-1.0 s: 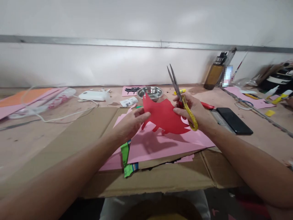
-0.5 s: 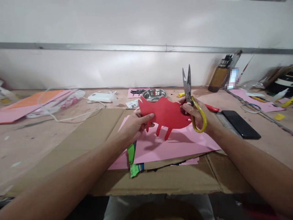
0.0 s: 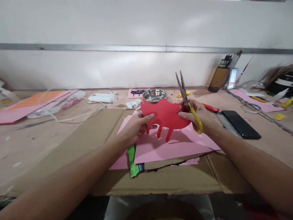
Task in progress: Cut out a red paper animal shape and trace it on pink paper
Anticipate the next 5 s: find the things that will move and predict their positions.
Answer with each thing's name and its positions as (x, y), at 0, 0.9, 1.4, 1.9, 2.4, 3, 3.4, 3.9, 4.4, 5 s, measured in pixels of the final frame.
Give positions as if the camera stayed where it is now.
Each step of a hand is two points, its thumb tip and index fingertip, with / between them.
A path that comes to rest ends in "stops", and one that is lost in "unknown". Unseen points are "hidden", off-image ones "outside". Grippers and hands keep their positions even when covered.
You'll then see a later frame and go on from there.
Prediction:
red paper animal cutout: (166, 114) (163, 114) (162, 114) (163, 114) (163, 114) (163, 115) (164, 118) (165, 119) (163, 116) (158, 110)
scissors with yellow and red handles: (192, 101) (193, 101) (193, 101) (191, 103) (189, 105) (189, 105) (187, 106) (186, 107) (193, 101) (198, 101)
left hand: (159, 115)/(155, 116) (155, 114)/(151, 111) (155, 114)/(150, 110) (155, 114)/(151, 111) (156, 115)/(153, 114) (155, 115)/(149, 116) (157, 116)/(151, 120) (158, 118)/(155, 120) (156, 116)/(152, 116) (152, 111)/(149, 110)

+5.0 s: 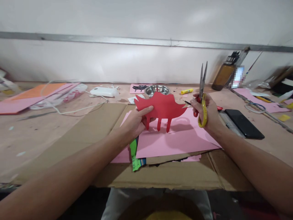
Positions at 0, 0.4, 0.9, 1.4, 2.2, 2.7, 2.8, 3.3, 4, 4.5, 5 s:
red paper animal cutout: (161, 106) (153, 98) (167, 114) (175, 109) (155, 109) stops
scissors with yellow and red handles: (202, 98) (200, 99) (190, 107) (198, 101) (187, 107) (185, 109) (186, 109) (183, 113) stops
left hand: (155, 107)/(152, 106) (151, 103)/(148, 101) (159, 122)/(164, 123) (159, 112)/(160, 103) (153, 107)/(148, 107) (153, 105)/(147, 106) (153, 105)/(147, 105) (153, 106)/(144, 108) stops
right hand: (189, 100)/(194, 98) (189, 99)/(190, 101) (177, 113)/(182, 118) (182, 110)/(187, 112) (180, 112)/(181, 115) (180, 115)/(185, 120) (181, 114)/(188, 122) (178, 120)/(182, 124) (178, 121)/(178, 122) (176, 121)/(185, 126) (178, 122)/(186, 127)

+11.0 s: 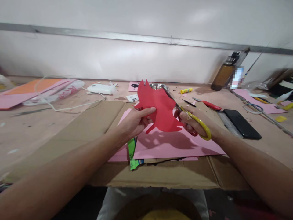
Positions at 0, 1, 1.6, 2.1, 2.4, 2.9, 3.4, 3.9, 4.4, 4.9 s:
red paper animal cutout: (158, 108) (158, 108) (158, 119) (172, 114) (169, 113) (164, 107) stops
scissors with yellow and red handles: (183, 111) (187, 106) (185, 101) (192, 97) (195, 96) (200, 97) (196, 101) (197, 100) (197, 101) (200, 101)
left hand: (157, 109)/(151, 109) (157, 110)/(151, 108) (165, 121)/(166, 121) (151, 98)/(156, 109) (162, 111)/(159, 110) (156, 106)/(152, 104) (158, 108)/(154, 107) (158, 111)/(156, 112) (158, 111)/(156, 111) (157, 108)/(155, 108)
right hand: (174, 113)/(177, 118) (179, 107)/(183, 116) (174, 114)/(177, 102) (179, 111)/(182, 99) (183, 104)/(184, 97) (194, 97)/(190, 97) (183, 109)/(187, 102) (184, 108)/(188, 102) (184, 107)/(188, 102) (188, 103)/(190, 101)

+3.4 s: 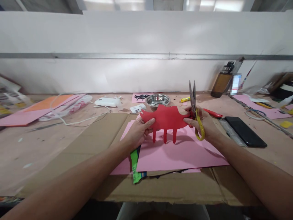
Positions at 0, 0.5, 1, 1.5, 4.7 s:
left hand: (159, 119)/(156, 118) (159, 122)/(157, 122) (159, 122)/(158, 122) (158, 120)/(157, 119) (154, 118)/(149, 122)
right hand: (183, 119)/(186, 112) (183, 118)/(187, 112) (183, 118)/(188, 112) (187, 113)/(189, 111) (189, 111)/(189, 115)

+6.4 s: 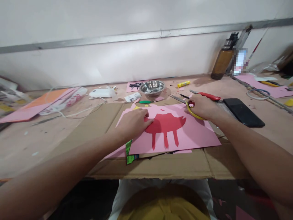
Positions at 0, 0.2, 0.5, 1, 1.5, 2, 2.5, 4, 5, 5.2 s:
red paper animal cutout: (164, 123) (165, 123) (167, 120) (170, 118) stops
scissors with yellow and red handles: hidden hidden hidden hidden (181, 99) (182, 98) (177, 99) (164, 93) stops
left hand: (155, 121)/(149, 120) (159, 129)/(160, 122) (166, 134)/(168, 126) (170, 136)/(171, 120) (169, 135)/(171, 121) (164, 126)/(168, 121) (167, 132)/(171, 125) stops

